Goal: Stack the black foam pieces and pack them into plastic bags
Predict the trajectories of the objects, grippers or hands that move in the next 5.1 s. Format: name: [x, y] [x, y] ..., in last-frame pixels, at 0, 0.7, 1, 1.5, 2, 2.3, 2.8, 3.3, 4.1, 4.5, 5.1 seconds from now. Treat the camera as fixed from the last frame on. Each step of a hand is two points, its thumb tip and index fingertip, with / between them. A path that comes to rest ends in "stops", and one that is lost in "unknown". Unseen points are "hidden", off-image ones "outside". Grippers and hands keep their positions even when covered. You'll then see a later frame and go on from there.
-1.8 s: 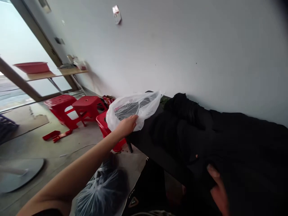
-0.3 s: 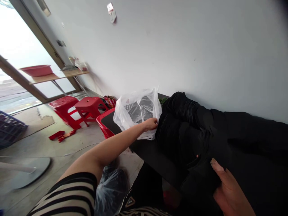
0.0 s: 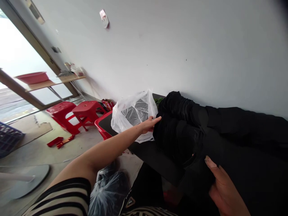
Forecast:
stack of black foam pieces: [204, 159] [216, 172] [221, 176] [206, 170] [180, 159] [176, 156] [170, 158] [170, 151] [164, 150] [163, 158] [166, 157]
black foam piece: hidden hidden hidden hidden hidden [183, 151] [200, 147] hidden hidden hidden hidden
left hand: [160, 119]/[157, 121] [163, 123]/[157, 115] [192, 160]/[195, 155] [190, 162]/[198, 159] [179, 151]/[197, 157] [177, 152]/[187, 155] [171, 149]/[184, 154] [172, 149]/[181, 144] [171, 146]/[180, 150] [160, 143]/[172, 146] [159, 142]/[175, 144]

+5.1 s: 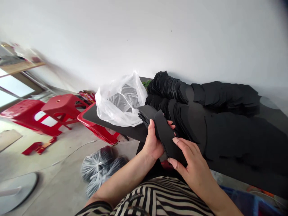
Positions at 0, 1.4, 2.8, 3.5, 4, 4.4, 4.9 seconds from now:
stack of black foam pieces: [161, 132] [161, 132] [164, 128] [166, 132] [171, 133] [172, 134] [165, 134]
black foam piece: [166, 136] [168, 127] [180, 119] hidden hidden hidden hidden
left hand: [153, 120]/[168, 120] [166, 126]/[172, 125] [169, 122]/[167, 118] [168, 123]/[173, 121] [176, 127]/[179, 126] [169, 123]/[179, 126] [166, 124]/[173, 124]
right hand: [172, 158]/[174, 140] [182, 145]/[178, 138] [193, 131]/[190, 127] [179, 127]/[178, 120] [178, 134]/[179, 127] [177, 132]/[178, 126] [173, 134]/[174, 123]

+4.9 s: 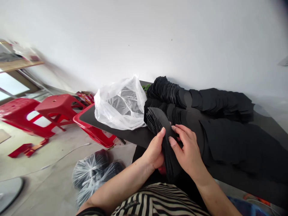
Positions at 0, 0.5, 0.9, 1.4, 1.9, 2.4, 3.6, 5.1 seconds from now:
stack of black foam pieces: [164, 139] [166, 148] [171, 150] [168, 153] [165, 151] [162, 143] [176, 144] [164, 142]
black foam piece: hidden hidden hidden [188, 153] [188, 135] [183, 124] hidden hidden
left hand: [165, 129]/[172, 128] [182, 151]/[178, 135] [186, 154]/[181, 135] [171, 145]/[177, 146] [167, 138]/[178, 141] [162, 131]/[176, 134] [178, 132]/[190, 136] [164, 130]/[175, 131]
right hand: [172, 139]/[173, 128] [173, 137]/[174, 126] [180, 139]/[178, 129] [192, 137]/[191, 127] [190, 128]/[190, 124] [181, 121]/[181, 117] [211, 130]/[211, 126] [187, 124]/[187, 121]

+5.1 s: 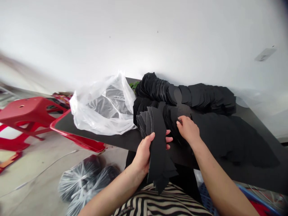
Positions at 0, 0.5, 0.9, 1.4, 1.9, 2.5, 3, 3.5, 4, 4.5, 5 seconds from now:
stack of black foam pieces: [156, 146] [157, 145] [164, 148] [166, 145] [164, 146] [163, 147] [168, 153] [162, 149] [162, 150] [163, 151] [159, 150]
black foam piece: hidden hidden [169, 140] [189, 135] [198, 135] hidden hidden hidden hidden hidden hidden
black foam piece: hidden hidden hidden hidden hidden hidden hidden [165, 142] [167, 141] [173, 143] [182, 144]
left hand: [155, 133]/[167, 133] [161, 140]/[163, 141] [166, 139]/[168, 137] [170, 134]/[175, 135] [165, 133]/[174, 135] [165, 134]/[172, 137] [166, 136]/[179, 140] [162, 139]/[168, 140] [162, 139]/[165, 138] [165, 139]/[166, 137] [160, 138]/[166, 138]
right hand: [179, 122]/[178, 120] [167, 135]/[166, 127] [177, 137]/[174, 127] [196, 125]/[195, 121] [200, 128]/[200, 124] [203, 133]/[199, 131] [203, 134]/[200, 129] [173, 141]/[173, 129] [171, 141]/[174, 128] [178, 140]/[179, 131] [187, 137]/[189, 137]

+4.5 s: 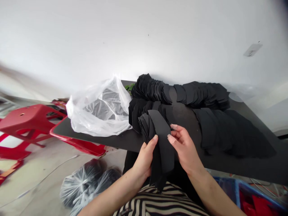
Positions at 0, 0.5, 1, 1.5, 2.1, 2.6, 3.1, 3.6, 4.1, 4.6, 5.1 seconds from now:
stack of black foam pieces: [157, 148] [152, 148] [151, 149] [155, 147] [169, 150] [163, 152] [158, 147] [156, 146] [161, 149] [157, 149] [156, 148]
black foam piece: [165, 139] [174, 140] [172, 122] hidden hidden hidden hidden hidden hidden hidden hidden
black foam piece: hidden hidden hidden hidden [196, 134] [204, 127] [205, 129] [205, 129] [205, 129] [205, 129] hidden
left hand: [157, 137]/[159, 134] [153, 135]/[160, 135] [148, 133]/[160, 134] [153, 135]/[162, 137] [169, 133]/[176, 138] [157, 130]/[174, 137] [158, 136]/[163, 137] [151, 135]/[160, 134] [155, 134]/[162, 133] [152, 135]/[161, 135] [150, 132]/[163, 134]
right hand: [169, 136]/[171, 128] [178, 133]/[180, 133] [173, 121]/[173, 120] [164, 133]/[164, 130] [203, 122]/[203, 120] [208, 122]/[210, 120] [160, 152]/[163, 138] [157, 151]/[163, 134] [168, 144]/[168, 134] [165, 145]/[166, 136] [192, 130]/[191, 127]

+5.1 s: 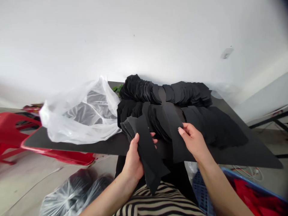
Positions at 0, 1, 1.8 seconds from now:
black foam piece: [176, 132] [188, 126] hidden
black foam piece: hidden [152, 145] [170, 119]
left hand: [140, 134]/[152, 135] [144, 137]/[149, 136] [135, 130]/[148, 129]
right hand: [180, 128]/[179, 126] [155, 140]/[154, 134] [168, 114]/[168, 114]

